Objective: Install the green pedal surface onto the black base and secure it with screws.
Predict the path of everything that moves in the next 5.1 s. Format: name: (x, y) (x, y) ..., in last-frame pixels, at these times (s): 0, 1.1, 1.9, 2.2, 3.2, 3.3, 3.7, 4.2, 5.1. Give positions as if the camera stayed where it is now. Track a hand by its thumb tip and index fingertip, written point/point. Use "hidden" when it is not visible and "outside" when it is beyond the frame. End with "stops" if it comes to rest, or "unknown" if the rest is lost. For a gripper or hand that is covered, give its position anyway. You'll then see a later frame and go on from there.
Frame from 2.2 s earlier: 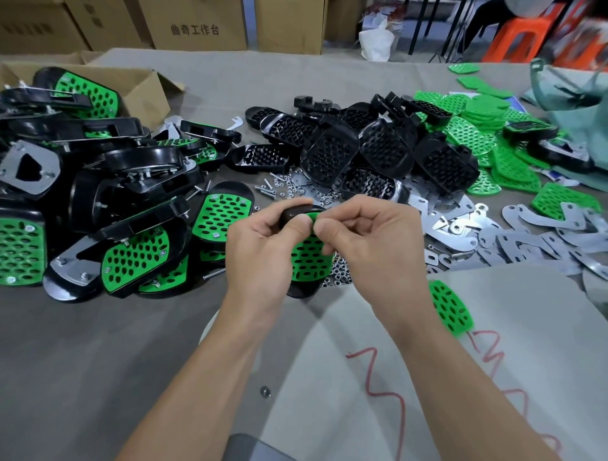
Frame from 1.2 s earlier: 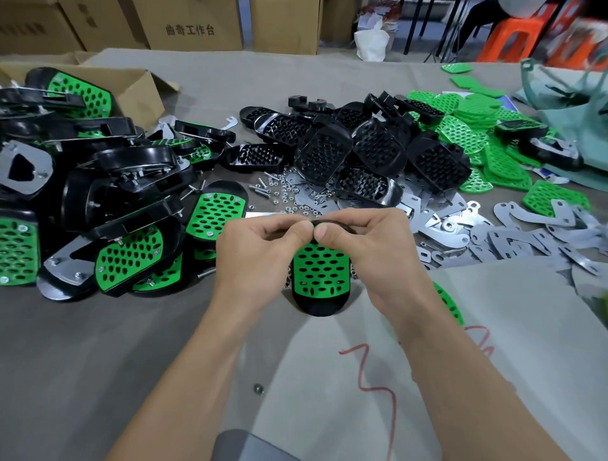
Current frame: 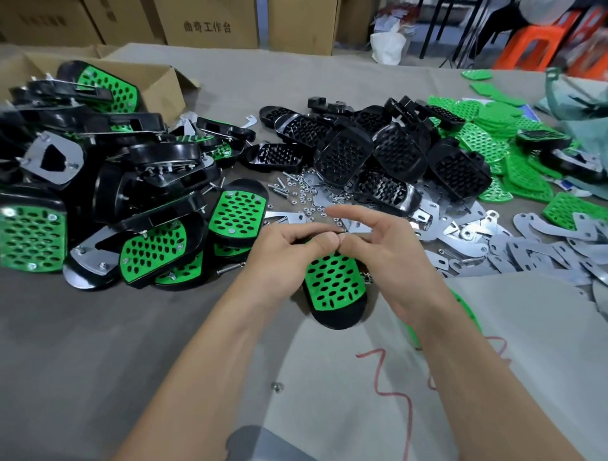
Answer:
green perforated pedal with black base: (334, 280) (330, 229) (338, 267) (342, 261) (350, 265) (348, 265) (350, 272) (334, 258) (338, 254)
silver screw: hidden (357, 193) (362, 200) (363, 203) (374, 199) (363, 209) (355, 214) (344, 221) (339, 230)
left hand: (340, 237)/(346, 233) (299, 212)/(308, 219) (348, 245)/(349, 237) (350, 228)/(350, 221) (354, 242)/(363, 227) (352, 240)/(358, 224) (361, 246)/(373, 236) (335, 234)/(341, 226) (351, 233)/(350, 222)
right hand: (335, 245)/(323, 214) (374, 198)/(365, 209) (357, 208)/(356, 219) (378, 203)/(370, 219) (389, 197)/(377, 212) (384, 201)/(375, 222) (391, 195)/(382, 216) (353, 217)/(356, 224) (344, 225)/(364, 196)

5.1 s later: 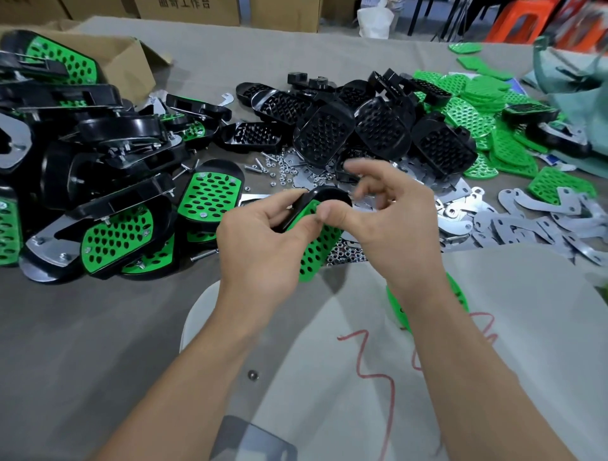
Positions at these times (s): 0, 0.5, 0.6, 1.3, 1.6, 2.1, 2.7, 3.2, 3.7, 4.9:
green perforated pedal with black base: (316, 236) (323, 240) (322, 241) (311, 236) (309, 236) (310, 234) (306, 222) (303, 229) (315, 232) (304, 245)
silver screw: (317, 210) (320, 212) (320, 213) (318, 211) (317, 211) (317, 204) (316, 197) hidden hidden hidden
left hand: (329, 213)/(327, 200) (328, 221)/(330, 195) (330, 220)/(334, 196) (319, 211)/(321, 185) (318, 219)/(318, 191) (308, 197)/(328, 187) (318, 223)/(311, 190) (317, 226)/(306, 187) (326, 232)/(328, 197) (297, 207)/(280, 237)
right hand: (321, 204)/(343, 173) (319, 208)/(318, 214) (318, 210)/(319, 217) (323, 202)/(304, 200) (320, 210)/(307, 201) (317, 205)/(308, 203) (329, 197)/(316, 194) (322, 206)/(321, 199) (322, 200)/(324, 190) (266, 163)/(266, 167)

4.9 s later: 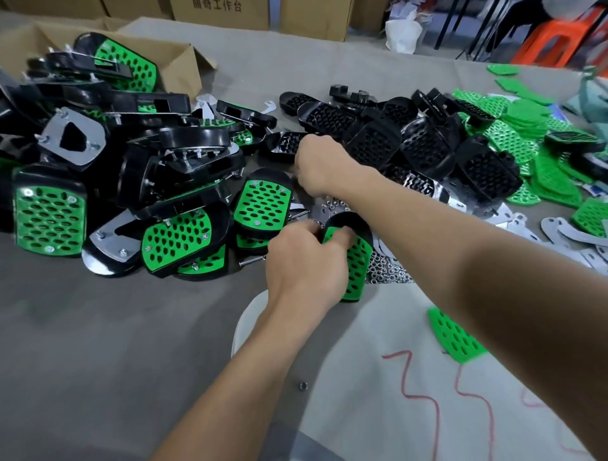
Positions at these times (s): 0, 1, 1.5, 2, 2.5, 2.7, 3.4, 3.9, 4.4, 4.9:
green perforated pedal with black base: (350, 259) (347, 256) (347, 256) (346, 248) (344, 240) (346, 238) (354, 237) (353, 240) (342, 233) (348, 234)
silver screw: hidden (368, 237) (365, 235) (363, 232) (361, 230) hidden hidden hidden (362, 224) (366, 219)
left hand: (346, 221)/(326, 248) (349, 223)/(315, 254) (347, 220)/(312, 254) (344, 211)/(325, 243) (348, 212)/(329, 238) (348, 213)/(327, 237) (354, 204)/(338, 227) (356, 206)/(329, 238) (351, 207)/(322, 230) (354, 210)/(325, 233)
right hand: (310, 174)/(310, 178) (371, 234)/(375, 233) (369, 230)/(369, 239) (362, 229)/(368, 243) (372, 229)/(371, 241) (368, 226)/(377, 255) (366, 222)/(354, 232) (370, 223)/(352, 233) (365, 222)/(341, 229) (373, 220)/(379, 219)

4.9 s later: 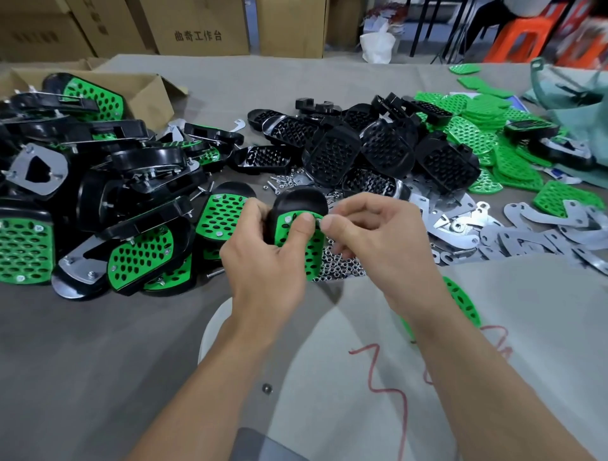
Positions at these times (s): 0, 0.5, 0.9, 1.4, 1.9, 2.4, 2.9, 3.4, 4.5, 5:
green perforated pedal with black base: (302, 236) (307, 239) (307, 233) (307, 233) (304, 233) (304, 231) (319, 241) (323, 242) (312, 236) (315, 239)
silver screw: (319, 220) (323, 224) (326, 227) hidden hidden hidden hidden (329, 229) hidden hidden
left hand: (306, 212)/(278, 237) (308, 214)/(282, 240) (314, 218)/(287, 235) (316, 218)/(286, 236) (315, 219)/(286, 233) (312, 219)/(284, 237) (317, 216)/(291, 238) (323, 227)/(317, 215) (319, 218)/(304, 225) (322, 222)/(319, 206)
right hand: (325, 220)/(332, 219) (323, 224)/(330, 245) (333, 230)/(334, 240) (328, 213)/(342, 254) (338, 229)/(346, 254) (328, 226)/(328, 246) (328, 214)/(313, 225) (326, 238)/(323, 213) (325, 212)/(329, 239) (331, 218)/(341, 234)

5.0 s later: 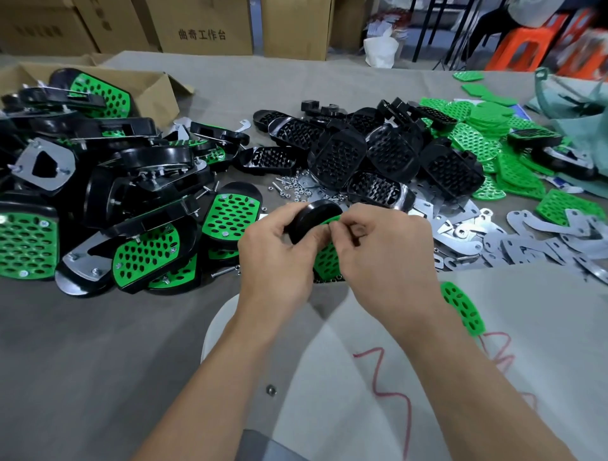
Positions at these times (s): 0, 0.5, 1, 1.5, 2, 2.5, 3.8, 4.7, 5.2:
green perforated pedal with black base: (321, 241) (322, 235) (314, 226) (334, 249) (319, 252) (304, 262) (313, 290) (335, 292) (328, 282)
silver screw: hidden (344, 222) hidden hidden hidden (333, 245) (326, 271) hidden hidden
left hand: (329, 224)/(327, 209) (325, 231)/(331, 217) (309, 220)/(315, 196) (326, 250)/(337, 225) (317, 243)/(327, 213) (310, 255)/(315, 251) (322, 283)/(317, 264) (335, 293)/(334, 287) (332, 284)/(340, 257)
right hand: (338, 221)/(347, 238) (344, 243)/(339, 257) (330, 236)/(329, 249) (354, 276)/(350, 301) (373, 267)/(369, 301) (332, 267)/(320, 292) (335, 280)/(331, 277) (363, 280)/(358, 287) (357, 287)/(347, 297)

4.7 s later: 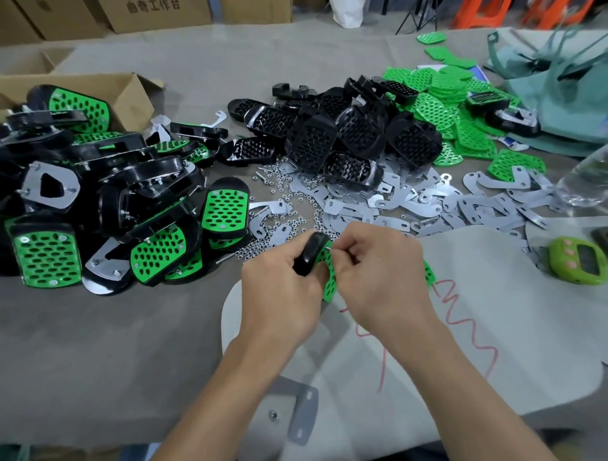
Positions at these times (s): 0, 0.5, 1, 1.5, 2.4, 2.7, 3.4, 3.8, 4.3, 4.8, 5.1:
green perforated pedal with black base: (319, 263) (313, 256) (304, 250) (299, 258) (301, 260) (301, 265) (306, 265) (302, 266) (299, 268) (293, 253) (298, 259)
silver screw: hidden hidden (322, 251) (315, 253) (315, 259) (315, 267) (326, 256) (321, 259) (314, 262) (289, 230) (292, 236)
left hand: (320, 264)/(318, 259) (316, 257)/(320, 235) (305, 253)/(310, 220) (304, 260)/(306, 214) (325, 269)/(323, 235) (305, 267)/(318, 240) (314, 273)/(324, 234) (307, 269)/(315, 243) (302, 268)/(310, 240) (283, 245)/(288, 233) (283, 260)/(290, 243)
right hand: (341, 251)/(337, 257) (336, 257)/(329, 266) (330, 260)/(311, 251) (314, 262)/(317, 252) (304, 263)/(309, 263) (308, 279)/(323, 255) (334, 264)/(339, 286) (312, 266)/(329, 252) (314, 269)/(306, 251) (317, 266)/(308, 233) (325, 284)/(318, 247)

